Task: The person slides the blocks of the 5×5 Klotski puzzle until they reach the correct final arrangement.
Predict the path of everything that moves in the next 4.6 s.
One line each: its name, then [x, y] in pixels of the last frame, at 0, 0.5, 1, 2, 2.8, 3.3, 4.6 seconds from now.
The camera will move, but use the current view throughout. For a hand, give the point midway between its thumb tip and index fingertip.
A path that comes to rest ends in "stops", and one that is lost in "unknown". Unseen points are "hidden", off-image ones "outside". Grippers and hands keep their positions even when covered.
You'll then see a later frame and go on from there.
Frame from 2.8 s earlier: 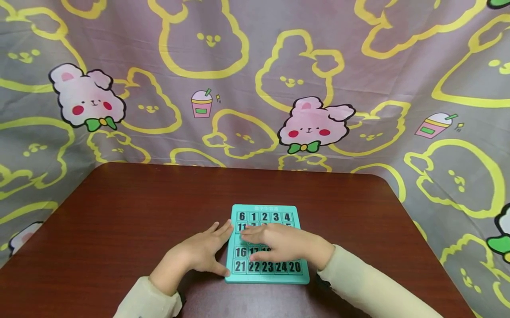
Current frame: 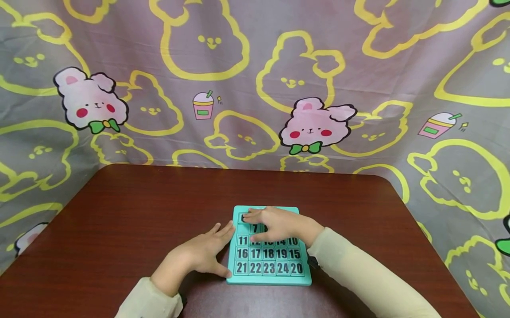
teal number 6 tile: [244, 218] [243, 227] stops
teal number 1 tile: [255, 217] [255, 217] [255, 217] [249, 218] [244, 218] stops
teal number 2 tile: [266, 217] [266, 217] [266, 217] [266, 217] [266, 217] [267, 219] [255, 218]
right hand: [245, 230] [245, 240] [253, 236] [251, 232] [266, 227] [269, 231] [281, 227]

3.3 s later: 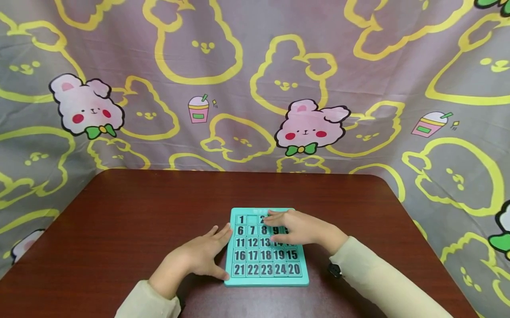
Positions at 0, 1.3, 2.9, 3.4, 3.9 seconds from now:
teal number 2 tile: [263, 220] [252, 219] stops
teal number 3 tile: hidden [275, 219] [263, 219] stops
right hand: [266, 232] [278, 228] [268, 231] [289, 227] [291, 229]

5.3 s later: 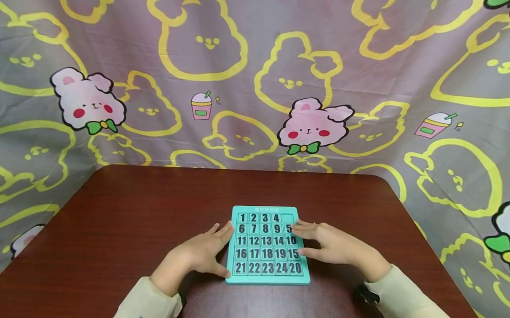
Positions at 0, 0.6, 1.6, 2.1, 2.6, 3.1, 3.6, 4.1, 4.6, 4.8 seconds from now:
teal number 5 tile: [289, 229] [289, 226] [287, 218] stops
teal number 10 tile: [292, 240] [292, 240] [292, 240] [291, 241] [290, 236] [289, 229] stops
right hand: [293, 243] [290, 242] [290, 245] [292, 262] [290, 258] [288, 248] [290, 255] [293, 273] [292, 271] [291, 266]

